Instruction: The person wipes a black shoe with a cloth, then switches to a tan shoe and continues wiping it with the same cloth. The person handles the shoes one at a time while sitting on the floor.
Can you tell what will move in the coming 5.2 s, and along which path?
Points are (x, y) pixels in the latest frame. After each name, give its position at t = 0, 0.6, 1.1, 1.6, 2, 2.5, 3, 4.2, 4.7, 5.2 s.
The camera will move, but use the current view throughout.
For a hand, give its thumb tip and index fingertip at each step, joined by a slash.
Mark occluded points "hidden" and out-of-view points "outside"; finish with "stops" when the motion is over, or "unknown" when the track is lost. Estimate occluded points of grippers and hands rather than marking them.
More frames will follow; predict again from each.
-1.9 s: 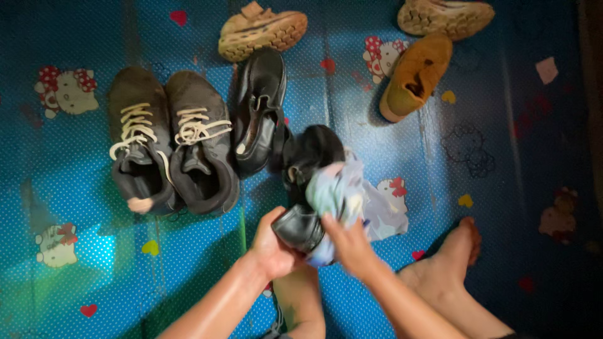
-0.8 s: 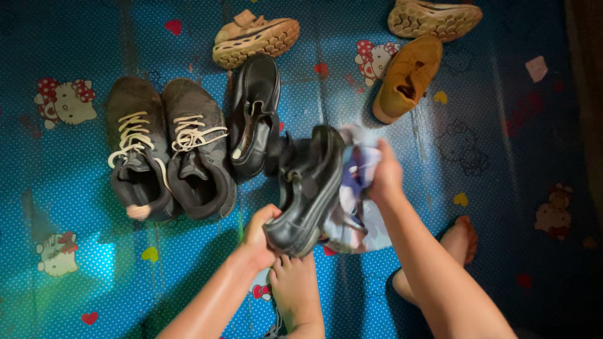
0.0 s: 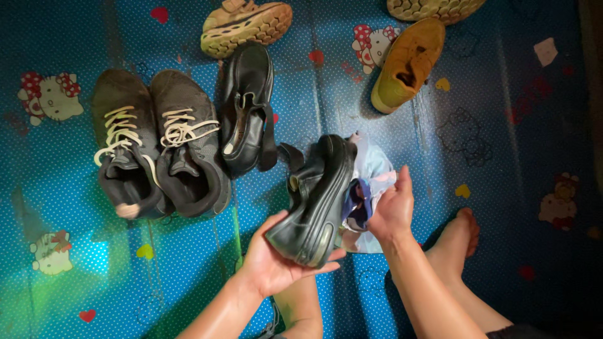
black leather shoe: (313, 201) (304, 179) (301, 178) (298, 179) (286, 173) (290, 172) (293, 173) (294, 173) (289, 166) (291, 173)
light blue patterned cloth: (367, 188) (357, 190) (354, 188) (353, 188) (356, 206) (358, 194) (357, 195) (351, 190) (342, 194) (347, 198)
left hand: (279, 211)/(325, 218) (293, 209)/(301, 209) (293, 204)/(303, 206) (286, 200)/(302, 202) (274, 193)/(290, 195) (285, 201)/(292, 202) (293, 204)/(297, 202) (297, 202)/(299, 201) (287, 202)/(293, 198) (280, 200)/(297, 201)
right hand: (399, 168)/(371, 164) (354, 176)/(346, 150) (351, 173)/(342, 146) (351, 175)/(342, 143) (342, 210)/(335, 194) (319, 171)/(327, 149) (318, 195)/(323, 175) (324, 156)/(342, 126) (305, 212)/(311, 175) (317, 107)/(312, 102)

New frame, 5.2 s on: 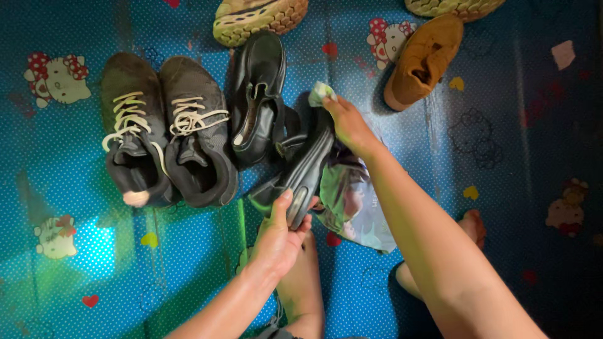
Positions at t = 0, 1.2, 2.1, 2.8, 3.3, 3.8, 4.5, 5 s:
black leather shoe: (301, 165) (307, 145) (316, 104) stops
light blue patterned cloth: (353, 193) (359, 193) (384, 195) (395, 205) (382, 194) (380, 196) (416, 177) (388, 188)
tan shoe: (423, 61) (423, 61) (430, 68) (348, 176) (343, 214) (338, 241) (340, 172) (340, 166)
left hand: (287, 192)/(304, 194) (304, 190)/(297, 176) (319, 197)/(298, 189) (352, 190)/(349, 169) (353, 237)/(330, 186) (343, 236)/(334, 195) (329, 194)/(320, 168) (346, 191)/(294, 140)
right hand: (328, 100)/(322, 94) (389, 140)/(371, 135) (414, 107)/(433, 95) (430, 186)/(422, 181) (344, 180)/(340, 158) (338, 199)/(329, 174) (452, 134)/(435, 131) (369, 176)/(374, 149)

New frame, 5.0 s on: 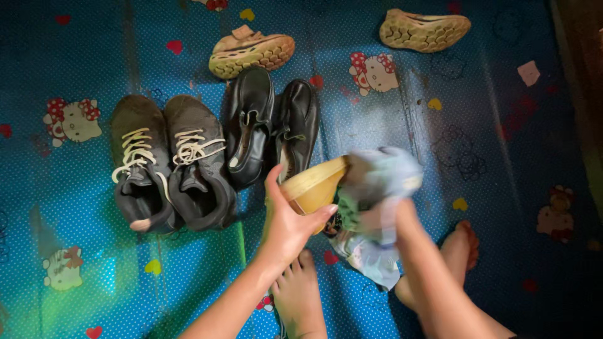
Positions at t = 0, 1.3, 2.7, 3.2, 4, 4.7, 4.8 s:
light blue patterned cloth: (375, 205) (360, 193) (363, 183) (364, 183) (370, 185) (371, 186) (365, 188)
tan shoe: (316, 186) (305, 204) (311, 207) (311, 201) (323, 201) (310, 210) (307, 215)
left hand: (332, 210)/(281, 166) (337, 241)/(302, 187) (339, 236)/(299, 177) (335, 235)/(296, 180) (340, 248)/(298, 202) (291, 207)/(295, 201) (293, 206)/(300, 198)
right hand: (356, 194)/(359, 169) (326, 212)/(330, 180) (323, 197)/(326, 157) (325, 201)/(326, 157) (359, 164)/(356, 153) (352, 205)/(339, 196) (332, 211)/(325, 201)

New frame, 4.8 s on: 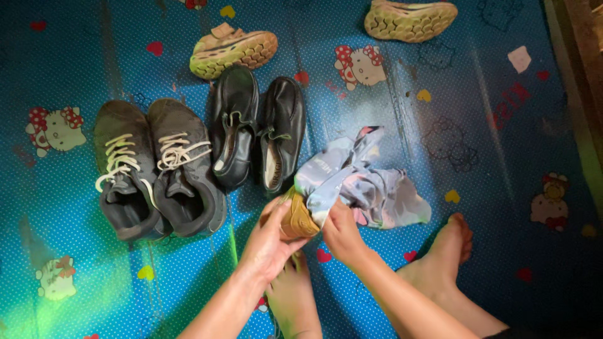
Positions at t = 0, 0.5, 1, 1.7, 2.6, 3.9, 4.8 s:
light blue patterned cloth: (356, 184) (357, 181) (363, 179) (358, 180) (414, 166) (378, 176) (372, 178)
tan shoe: (299, 213) (300, 207) (301, 206) (299, 206) (316, 197) (303, 200) (300, 208)
right hand: (324, 208)/(317, 198) (330, 207)/(321, 192) (332, 208)/(322, 200) (333, 198)/(325, 201) (455, 151)/(445, 140) (326, 202)/(317, 199) (321, 214)/(306, 193)

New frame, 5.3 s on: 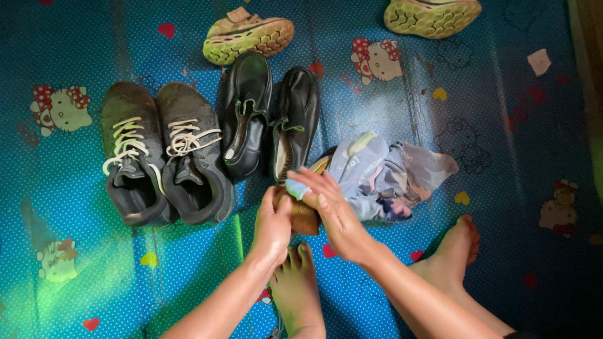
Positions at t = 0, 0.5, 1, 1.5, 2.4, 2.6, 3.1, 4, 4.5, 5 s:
light blue patterned cloth: (382, 175) (392, 176) (407, 176) (404, 179) (403, 180) (397, 193) (396, 198) (391, 209) (388, 209) (386, 211)
tan shoe: (309, 200) (320, 194) (324, 194) (316, 193) (320, 184) (326, 179) stops
left hand: (288, 190)/(292, 186) (278, 196)/(291, 201) (300, 209)/(305, 207) (316, 208)/(313, 208) (301, 183)/(318, 177) (297, 177)/(326, 171) (295, 177)/(322, 170) (296, 169)/(326, 169) stops
right hand: (327, 193)/(305, 178) (397, 157)/(398, 145) (400, 171)/(414, 145) (348, 182)/(349, 154) (339, 190)/(338, 170) (329, 198)/(330, 188) (330, 206)/(325, 194) (326, 222)/(322, 215) (332, 218)/(325, 206) (332, 227)/(321, 212)

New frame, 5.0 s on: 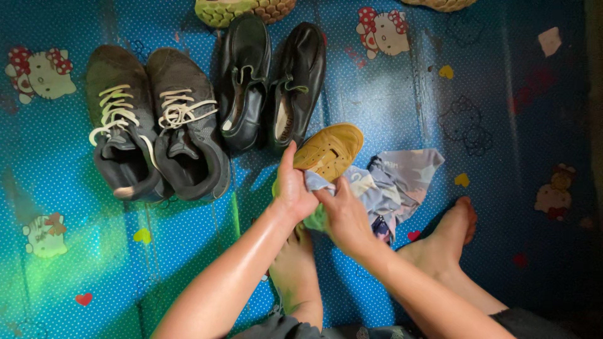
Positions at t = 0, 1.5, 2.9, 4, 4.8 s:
light blue patterned cloth: (384, 190) (400, 183) (403, 174) (398, 180) (398, 179)
left hand: (292, 142)/(327, 143) (291, 147)/(323, 146) (280, 153)/(326, 156) stops
right hand: (328, 204)/(318, 189) (332, 194)/(329, 182) (324, 175)/(315, 165) (316, 189)/(307, 181) (319, 185)/(310, 177)

